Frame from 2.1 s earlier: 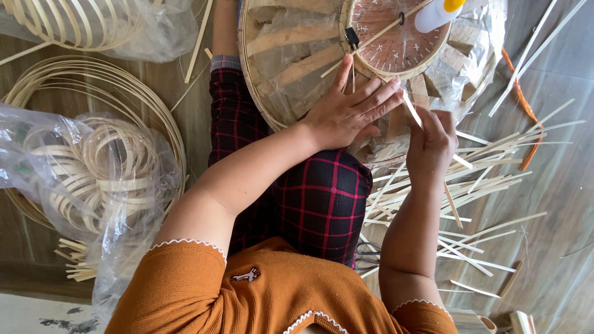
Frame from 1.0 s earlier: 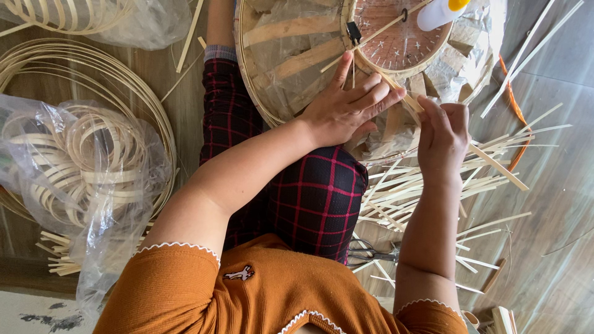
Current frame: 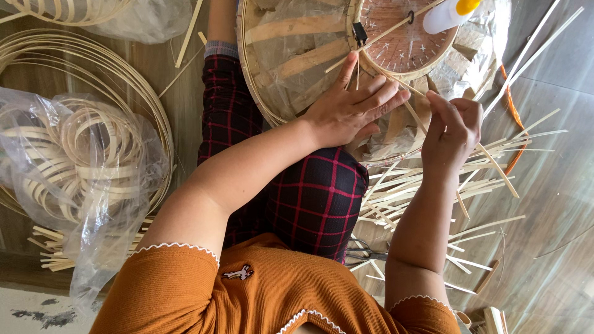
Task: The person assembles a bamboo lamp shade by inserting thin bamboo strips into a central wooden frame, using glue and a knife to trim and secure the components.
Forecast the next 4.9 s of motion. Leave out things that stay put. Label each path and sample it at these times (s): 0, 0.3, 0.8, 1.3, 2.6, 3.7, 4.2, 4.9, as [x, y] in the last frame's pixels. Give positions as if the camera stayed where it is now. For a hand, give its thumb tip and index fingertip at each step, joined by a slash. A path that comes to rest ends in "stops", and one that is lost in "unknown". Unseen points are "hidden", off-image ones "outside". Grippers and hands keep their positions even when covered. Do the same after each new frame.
white glue bottle with yellow cap: [449, 15] [449, 15] [449, 15] [449, 15] [414, 104] [424, 109] [464, 65] outside
thin bamboo strip: [419, 121] [418, 122] [418, 122] [421, 125] hidden hidden [421, 125] [449, 177]
thin bamboo strip: [450, 113] [447, 114] [446, 113] [476, 141] [487, 155] [493, 159] [434, 100] [471, 136]
right hand: [437, 106]/[434, 95] [437, 109]/[433, 95] [436, 109]/[433, 93] [434, 79]/[472, 42] [405, 113]/[423, 100] [414, 114]/[433, 105] [454, 88]/[466, 63] [408, 26]/[440, 5]

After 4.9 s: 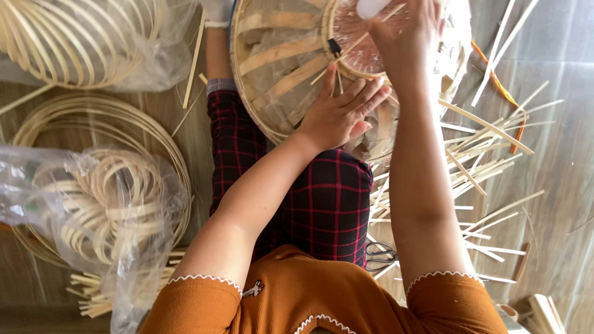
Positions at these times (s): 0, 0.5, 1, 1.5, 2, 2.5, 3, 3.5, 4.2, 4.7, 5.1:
white glue bottle with yellow cap: [371, 7] hidden hidden hidden hidden [380, 21] stops
thin bamboo strip: [452, 158] [442, 142] [450, 149] [442, 139] [446, 146] [434, 136] [447, 159] [442, 157] [441, 156] [442, 155] [440, 161]
thin bamboo strip: [464, 114] [464, 111] [476, 120] [475, 116] [478, 122] [482, 122] [483, 129] [476, 127] [477, 128] [473, 125] [472, 132]
left hand: [370, 124]/[387, 89] [368, 123]/[382, 93] [373, 128]/[389, 98] [371, 126]/[392, 98] [378, 132]/[394, 101] [383, 135]/[397, 101] [375, 136]/[396, 105] stops
right hand: [380, 29]/[403, 5] [441, 192]/[440, 190] [380, 191]/[380, 186] [415, 121]/[415, 114] [418, 139]/[423, 134] [400, 155]/[408, 148] [413, 155]/[410, 155] [398, 166]/[406, 173] [395, 163]/[403, 161] [408, 216]/[406, 213] [369, 217]/[366, 216]

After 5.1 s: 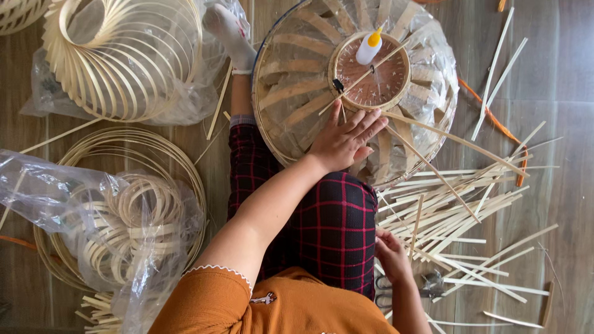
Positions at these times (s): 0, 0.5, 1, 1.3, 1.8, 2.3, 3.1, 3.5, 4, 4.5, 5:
black binder clip: [396, 236] [378, 234] [396, 125] [368, 101] [355, 103] [366, 89] stops
round wooden lamp shade frame: [355, 85] [355, 85] [355, 85] [355, 85] [355, 85] [355, 85] [352, 137] [361, 141] [375, 71] [371, 58] [356, 77]
thin bamboo strip: [432, 169] [430, 167] [394, 133] hidden hidden hidden hidden hidden [448, 116] [448, 116] hidden
thin bamboo strip: [459, 140] [453, 136] [461, 141] [445, 139] [437, 136] [438, 136] [410, 168] [411, 141] [462, 111] stops
left hand: [372, 147]/[386, 120] [372, 145]/[385, 119] [372, 148]/[383, 120] [369, 151]/[384, 121] [371, 152]/[385, 121] [374, 154]/[386, 122] [297, 176]/[283, 160] [317, 166]/[313, 160] [319, 151]/[317, 149] [323, 149]/[322, 148] [308, 148]/[308, 145]
right hand: [374, 237]/[371, 236] [386, 238]/[384, 233] [402, 136]/[409, 123] [374, 109]/[378, 86] [366, 109]/[371, 101] [376, 114]/[383, 97] [442, 242]/[432, 220] [370, 184]/[375, 182] [354, 219]/[351, 211] [343, 215]/[352, 213] [392, 215]/[394, 212]

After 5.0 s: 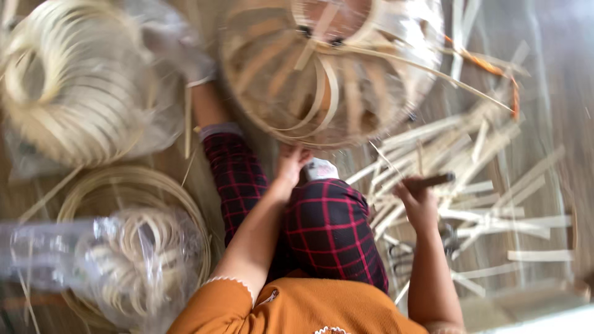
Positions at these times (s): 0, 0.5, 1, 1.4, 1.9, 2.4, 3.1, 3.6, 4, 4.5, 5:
wooden-handled knife: [427, 182] [442, 186] [412, 158] [403, 156] [404, 152] [403, 154] [401, 153] [398, 155] [388, 156] [326, 137] [336, 137]
round wooden lamp shade frame: [331, 56] [334, 93] [346, 107] [348, 110] [345, 94] [336, 108] [347, 116] [349, 118] [345, 120] [397, 82] [397, 82]
left hand: [301, 140]/[301, 137] [306, 138]/[303, 137] [326, 142]/[315, 131] [328, 141]/[314, 132] [329, 143]/[315, 132] [329, 146]/[316, 134] [331, 145]/[314, 135] [334, 143]/[318, 137] [332, 146]/[319, 136] [346, 158]/[338, 131] [327, 121]/[332, 116]
right hand: [400, 187]/[402, 184] [411, 176]/[417, 168] [384, 153]/[390, 144] [372, 151]/[379, 143] [372, 149]/[377, 141] [371, 149]/[377, 142] [367, 149]/[374, 141] [365, 150]/[372, 142] [358, 151]/[367, 143] [330, 148]/[334, 133] [423, 100]/[428, 100]

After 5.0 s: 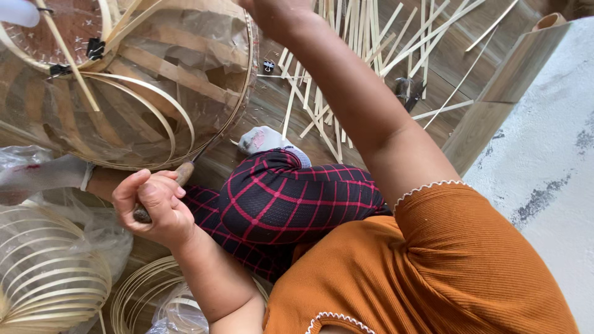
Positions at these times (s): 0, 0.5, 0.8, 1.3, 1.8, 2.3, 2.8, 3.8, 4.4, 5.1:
wooden-handled knife: [181, 175] [178, 183] [159, 172] [134, 178] [149, 175] [196, 161] [292, 57] [274, 103] stops
thin bamboo strip: [153, 11] [228, 40] [238, 80] [235, 92] [234, 102] hidden hidden [179, 46] stops
left hand: [147, 183]/[146, 174] [192, 153]/[190, 146] [177, 135]/[178, 130] [148, 135]/[145, 130] [167, 132]/[166, 125] [229, 123]/[217, 109] [186, 109]/[173, 92] [242, 134]/[222, 104] [221, 109]/[212, 88] [225, 137]/[231, 124]
right hand: [246, 11]/[254, 2] [261, 89]/[258, 82] [245, 83]/[247, 76] [245, 91]/[248, 84] [243, 107]/[246, 101] [254, 105]/[250, 93] [275, 63]/[271, 61] outside [252, 80]/[256, 77] [252, 75]/[255, 73]

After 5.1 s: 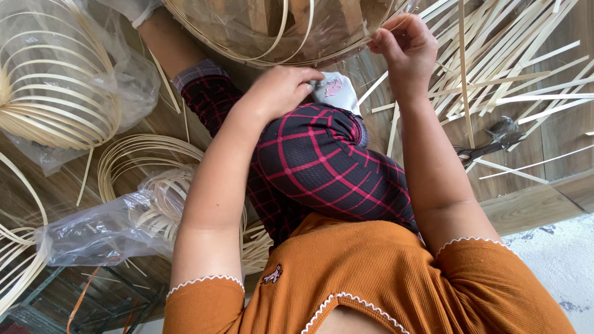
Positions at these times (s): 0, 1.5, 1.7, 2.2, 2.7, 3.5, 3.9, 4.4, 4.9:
round wooden lamp shade frame: [288, 24] [285, 25] [278, 17] outside outside outside outside outside outside
thin bamboo strip: [394, 24] [384, 17] [378, 7] [317, 25] [255, 44] stops
thin bamboo strip: [463, 74] [463, 74] [463, 74] [463, 74] [463, 74] [463, 74] [463, 74] [489, 66] [524, 7]
left hand: [312, 83]/[324, 71] [322, 85]/[329, 53] [314, 82]/[331, 54] [311, 79]/[313, 47] [241, 100]/[224, 64] [250, 89]/[250, 78] [256, 110]/[246, 98] [241, 112]/[248, 101] [241, 113]/[251, 105]
right hand: [378, 31]/[383, 31] [367, 25]/[374, 24] [377, 21]/[378, 21] outside [343, 53]/[358, 11] [376, 2]/outside [415, 47]/[424, 42] [431, 37]/[451, 19] [491, 35]/[495, 26]

